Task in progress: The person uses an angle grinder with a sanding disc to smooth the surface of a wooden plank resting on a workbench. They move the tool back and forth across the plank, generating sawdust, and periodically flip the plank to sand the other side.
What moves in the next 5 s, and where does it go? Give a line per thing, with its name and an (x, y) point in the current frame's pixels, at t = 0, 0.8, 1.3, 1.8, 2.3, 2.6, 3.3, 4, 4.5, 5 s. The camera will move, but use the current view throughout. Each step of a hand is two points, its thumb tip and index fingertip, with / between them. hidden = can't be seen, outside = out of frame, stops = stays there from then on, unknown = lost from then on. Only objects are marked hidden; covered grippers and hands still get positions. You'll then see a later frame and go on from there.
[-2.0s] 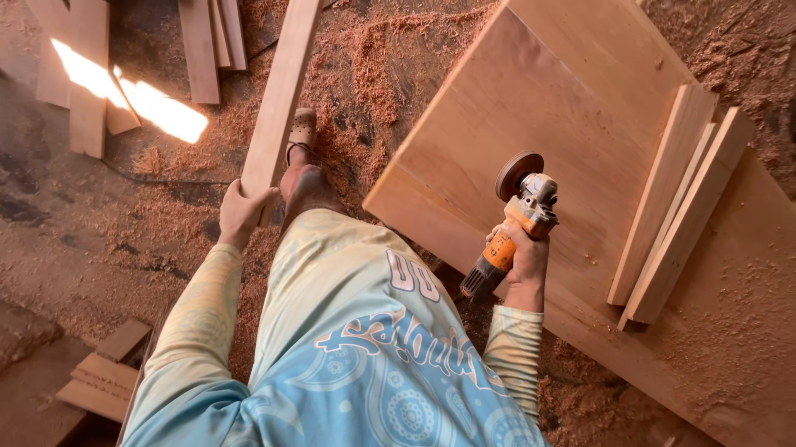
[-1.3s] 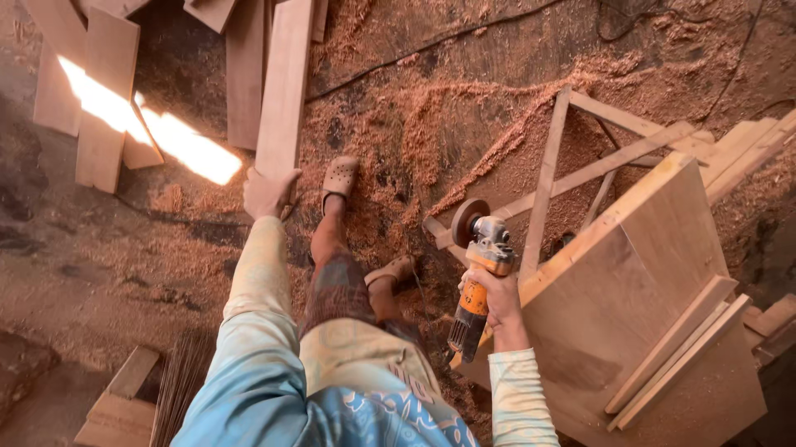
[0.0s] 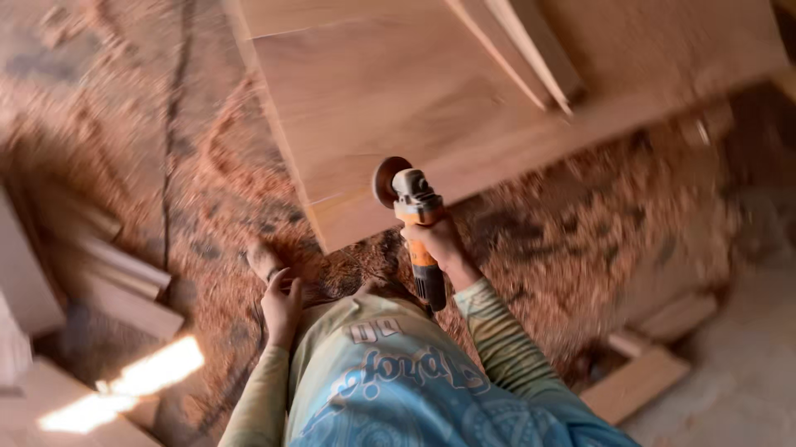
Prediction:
orange angle grinder: (418, 230) (594, 279) (607, 273) (603, 250) (549, 238) (518, 233) (515, 214) (530, 222) (516, 223) (515, 227)
wooden plank with small dark knots: (520, 43) (520, 43) (501, 52) (458, 73) (387, 164) (403, 165) (413, 158) (403, 179) (395, 192) (419, 185)
left hand: (298, 278)/(287, 268) (529, 160)/(526, 160) (583, 107)/(577, 112) (486, 135)/(480, 124) (351, 261)/(361, 230) (336, 253)/(307, 241) (344, 234)/(331, 232) (304, 256)/(291, 246) (299, 262)/(290, 253) (324, 245)/(325, 239)
right hand: (407, 227)/(404, 212) (587, 269)/(594, 259) (601, 263)/(602, 256) (596, 246)/(596, 231) (542, 237)/(537, 225) (511, 235)/(508, 221) (504, 222)/(500, 204) (521, 230)/(515, 214) (508, 228)/(502, 214) (508, 234)/(504, 218)

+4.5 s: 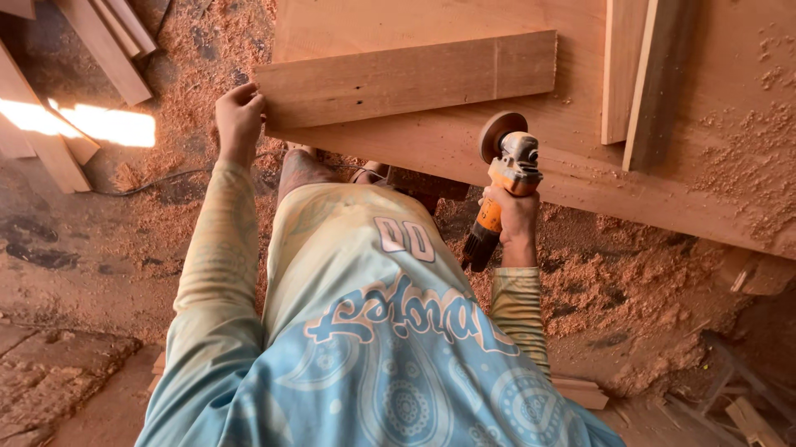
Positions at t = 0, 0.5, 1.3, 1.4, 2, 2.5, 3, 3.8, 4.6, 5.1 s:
orange angle grinder: (504, 189) (498, 191) (497, 210) (497, 207) (499, 195) (499, 200) (497, 197) (456, 153) (556, 125) (555, 108)
wooden plank with small dark knots: (405, 79) (427, 83) (454, 85) (449, 83) (430, 46) (444, 54) (430, 66) (456, 63) (451, 51) (459, 49)
left hand: (261, 94)/(258, 79) (291, 89)/(297, 84) (334, 118)/(342, 125) (335, 119)/(342, 128) (292, 98)/(289, 101) (325, 72)/(325, 74) (305, 90)/(316, 97) (317, 68)/(306, 42) (329, 86)/(301, 45) (334, 67)/(312, 25)
right hand: (492, 188)/(496, 171) (486, 194)/(495, 176) (483, 205)/(496, 193) (485, 203)/(495, 193) (483, 194)/(491, 183) (484, 196)/(492, 184) (484, 194)/(491, 183) (439, 159)/(446, 146) (542, 122)/(549, 113) (542, 101)/(548, 89)

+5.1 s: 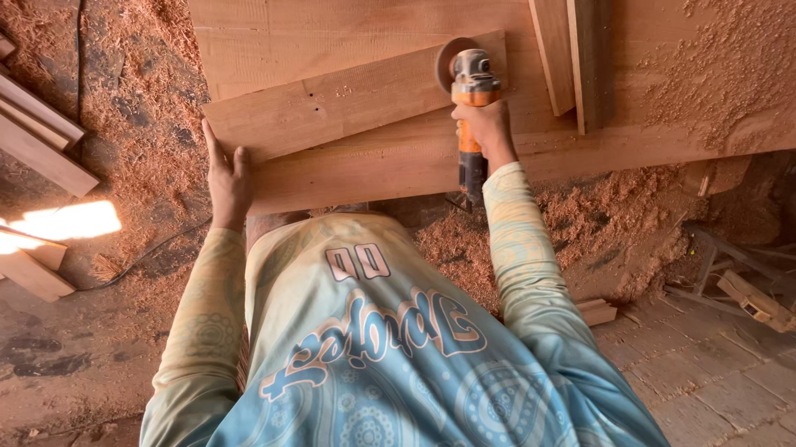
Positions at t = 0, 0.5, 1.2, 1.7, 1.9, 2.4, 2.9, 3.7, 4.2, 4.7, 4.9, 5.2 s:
orange angle grinder: (471, 114) (384, 125) (319, 109) (423, 98) (447, 96) (497, 86) (503, 81) (443, 92) (492, 106) (511, 115) (515, 119) (492, 132)
wooden plank with small dark knots: (356, 97) (344, 93) (345, 81) (365, 79) (358, 80) (360, 81) (358, 83) (362, 79) (364, 80) (373, 77) (373, 82) (374, 85)
left hand: (240, 147)/(199, 115) (231, 147)/(198, 113) (235, 147)/(222, 122) (249, 144)/(200, 113) (278, 141)/(211, 110) (282, 143)/(208, 115) (284, 145)/(211, 118) (289, 140)/(215, 115) (289, 142)/(216, 117) stops
right hand: (456, 111)/(458, 97) (369, 128)/(375, 123) (307, 124)/(326, 121) (410, 104)/(421, 100) (432, 97)/(439, 95) (481, 85)/(486, 75) (484, 73)/(490, 66) (432, 102)/(440, 95) (480, 104)/(486, 96) (493, 114)/(498, 106) (497, 115)/(501, 107) (479, 133)/(484, 125)

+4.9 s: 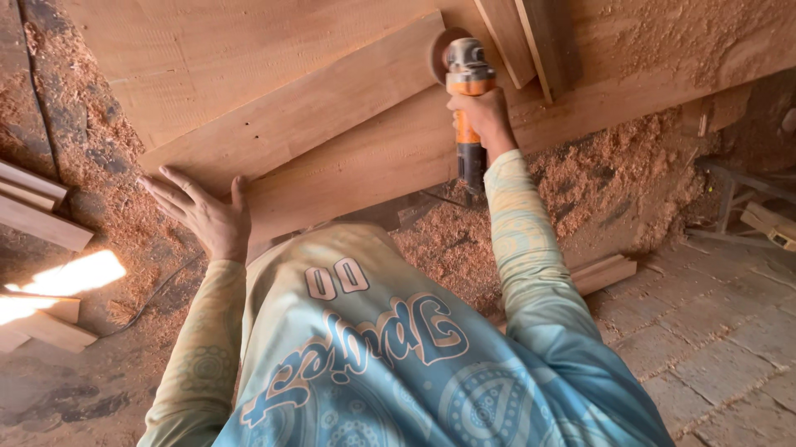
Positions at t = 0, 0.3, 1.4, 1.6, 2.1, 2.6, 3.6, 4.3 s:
orange angle grinder: (468, 104) (445, 123) (441, 98) (459, 99) (434, 102) (449, 88) (377, 111) (326, 117)
left hand: (242, 177)/(158, 170) (242, 178)/(159, 170) (212, 181)/(160, 164) (212, 179)/(160, 162) (214, 177)/(161, 163) (216, 179)/(164, 164) (210, 183)/(162, 166) (191, 193)/(159, 172)
right hand: (447, 104)/(451, 94) (431, 127)/(435, 117) (428, 97)/(433, 88) (437, 97)/(441, 87) (432, 101)/(436, 86) (425, 96)/(428, 86) (360, 113)/(365, 106) (315, 132)/(331, 120)

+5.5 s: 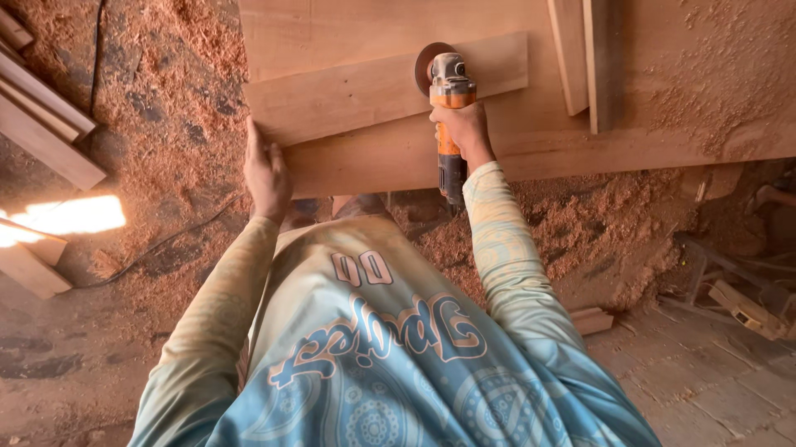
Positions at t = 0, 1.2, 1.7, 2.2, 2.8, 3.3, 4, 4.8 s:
orange angle grinder: (450, 114) (298, 140) (393, 143) (477, 135) (384, 137) (309, 146) (358, 141) (432, 119)
left hand: (272, 145)/(248, 113) (339, 202)/(333, 179) (436, 191)/(430, 178) (495, 191)/(485, 176) (418, 195)/(409, 176) (357, 201)/(353, 185) (405, 193)/(401, 185) (458, 176)/(455, 161)
right hand: (435, 114)/(439, 104) (288, 160)/(306, 154) (386, 158)/(398, 149) (462, 144)/(467, 139) (373, 154)/(382, 152) (300, 165)/(320, 155) (351, 159)/(370, 151) (419, 130)/(427, 123)

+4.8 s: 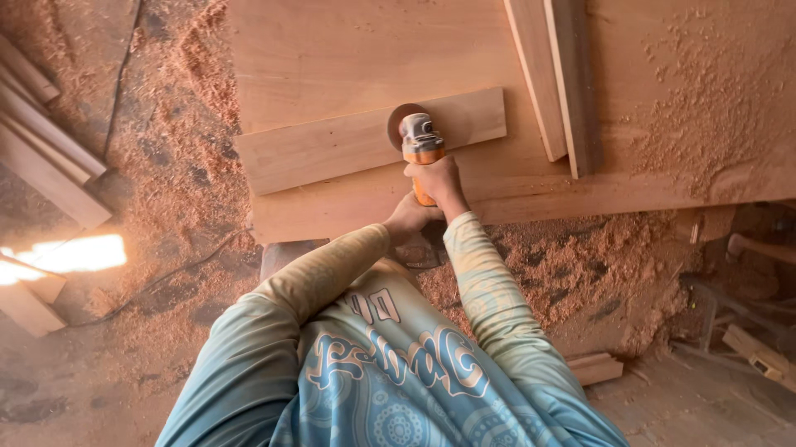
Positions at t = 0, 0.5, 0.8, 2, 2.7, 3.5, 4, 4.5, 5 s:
orange angle grinder: (422, 158) (328, 159) (285, 159) (268, 146) (326, 151) (295, 158) (322, 171) (292, 190) (381, 184)
left hand: (446, 212)/(444, 197) (363, 214)/(360, 197) (333, 213)/(331, 198) (311, 202)/(314, 194) (366, 203)/(369, 196) (333, 217)/(336, 208) (351, 230)/(354, 218) (341, 241)/(341, 229) (416, 238)/(414, 230)
right hand: (409, 168)/(417, 162) (318, 174)/(332, 166) (285, 179)/(302, 172) (267, 167)/(288, 159) (322, 168)/(337, 160) (288, 179)/(304, 173) (308, 186)/(321, 182) (283, 212)/(301, 202) (373, 198)/(386, 193)

